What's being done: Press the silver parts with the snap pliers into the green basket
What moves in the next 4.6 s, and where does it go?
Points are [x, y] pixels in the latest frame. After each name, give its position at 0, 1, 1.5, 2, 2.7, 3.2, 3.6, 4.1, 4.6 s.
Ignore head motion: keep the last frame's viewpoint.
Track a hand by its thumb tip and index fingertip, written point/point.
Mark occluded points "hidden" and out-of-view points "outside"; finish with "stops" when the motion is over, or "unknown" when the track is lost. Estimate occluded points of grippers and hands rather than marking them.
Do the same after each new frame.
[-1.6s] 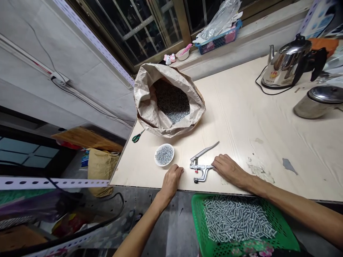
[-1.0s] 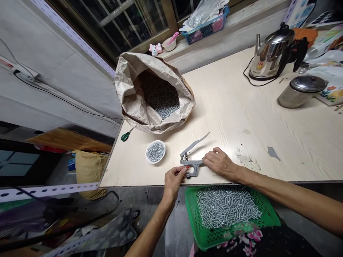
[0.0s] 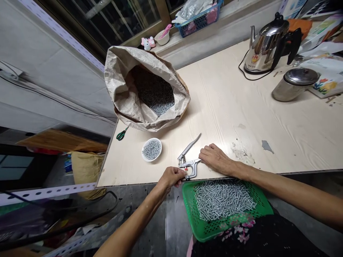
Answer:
silver snap pliers: [191, 162] [191, 162] [191, 162] [198, 158] [189, 161] stops
left hand: [189, 172]/[184, 177] [190, 171]/[186, 175] [190, 171]/[186, 175] [200, 166]/[197, 151] [181, 157]/[177, 149] [171, 167]/[174, 169] [186, 165]/[184, 172] [180, 179]/[184, 175] [143, 149]/[146, 150]
right hand: [200, 157]/[202, 160] [202, 162]/[202, 157] [204, 162]/[194, 143] [206, 162]/[202, 151] [202, 161]/[197, 152] [199, 157]/[200, 157] stops

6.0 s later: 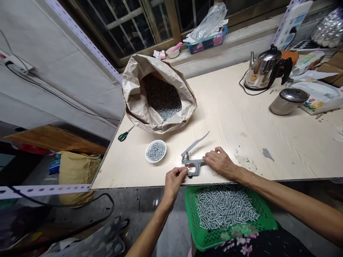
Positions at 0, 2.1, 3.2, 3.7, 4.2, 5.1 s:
silver snap pliers: [195, 161] [197, 165] [203, 160] [194, 165] stops
right hand: [207, 158]/[204, 160] [209, 168]/[200, 147] [206, 157]/[207, 158] [204, 164]/[200, 160] [202, 163]/[200, 165] [205, 162]/[201, 166]

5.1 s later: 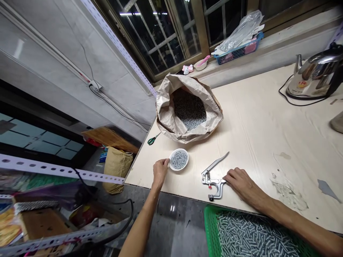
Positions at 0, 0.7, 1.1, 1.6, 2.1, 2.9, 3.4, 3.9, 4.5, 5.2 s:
silver snap pliers: [216, 181] [216, 181] [216, 181] [215, 181] [216, 180] [217, 178] [218, 181] [217, 180] [218, 179] [224, 175]
small silver part: hidden hidden hidden hidden [206, 182] [211, 188] stops
left hand: [169, 159]/[170, 161] [170, 161]/[171, 159] [172, 159]/[172, 160] [171, 157]/[173, 157] [210, 182]/[206, 182] [213, 187]/[210, 188] [215, 192]/[209, 197] [215, 191]/[209, 197] [213, 189]/[209, 193] [228, 178]/[226, 177]
right hand: [231, 180]/[226, 183] [229, 180]/[225, 181] [230, 180]/[225, 182] [229, 179]/[225, 182] [228, 179]/[225, 180] [229, 177]/[227, 180] [227, 181]/[227, 178] [228, 186]/[222, 170] [232, 184]/[228, 169] [229, 175]/[232, 176]

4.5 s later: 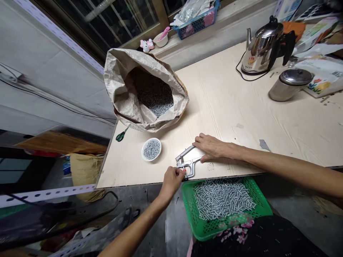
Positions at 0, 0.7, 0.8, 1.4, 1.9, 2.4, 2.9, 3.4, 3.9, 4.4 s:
silver snap pliers: [189, 161] [195, 155] [195, 155] [187, 161] stops
left hand: [185, 170]/[183, 175] [197, 157]/[197, 157] [197, 157]/[196, 154] [184, 168]/[180, 176] [177, 172]/[178, 176] [149, 150]/[150, 151] [150, 147]/[151, 148] [170, 166]/[172, 165] [166, 170]/[169, 171] [179, 166]/[179, 168]
right hand: [201, 162]/[197, 149] [199, 154]/[201, 154] [199, 155]/[200, 153] [197, 160]/[196, 160] stops

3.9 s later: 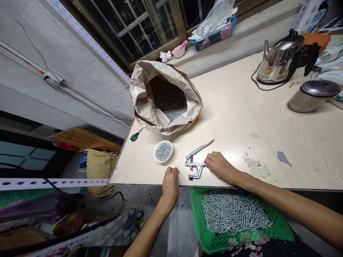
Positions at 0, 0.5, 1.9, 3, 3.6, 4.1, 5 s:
silver snap pliers: [197, 163] [198, 165] [199, 168] [206, 164] [204, 162] [196, 166] [196, 163]
small silver part: hidden [189, 170] [193, 177] hidden hidden [193, 176] hidden
left hand: [176, 172]/[179, 174] [190, 169]/[189, 171] [198, 178]/[192, 181] [208, 169]/[207, 154] [206, 163]/[203, 154] [192, 174]/[189, 180] [167, 154]/[169, 156]
right hand: [208, 162]/[208, 166] [207, 163]/[207, 166] [208, 174]/[204, 157] [214, 170]/[208, 155] [211, 164]/[208, 157] [207, 163]/[207, 164] [209, 162]/[209, 165]

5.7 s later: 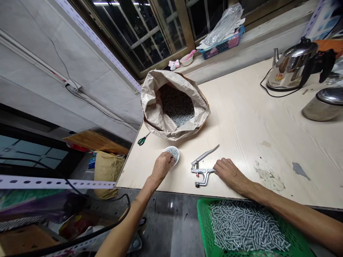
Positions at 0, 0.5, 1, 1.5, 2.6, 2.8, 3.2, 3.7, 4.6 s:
silver snap pliers: [204, 170] [202, 172] [202, 172] [202, 174] [202, 174] [203, 173] [212, 169] [202, 173] [200, 173]
left hand: [173, 159]/[174, 161] [196, 179]/[194, 179] [197, 179]/[193, 178] [201, 184]/[193, 182] [198, 183]/[194, 185] [204, 181]/[201, 172] [214, 174]/[214, 167] [190, 166]/[189, 168] [193, 179]/[191, 183]
right hand: [216, 169]/[216, 173] [216, 170]/[211, 173] [215, 169]/[213, 172] [213, 171]/[216, 175] [216, 177]/[213, 161] [216, 177]/[213, 164] [219, 171]/[218, 169] [217, 176]/[213, 167] [211, 172]/[213, 176]

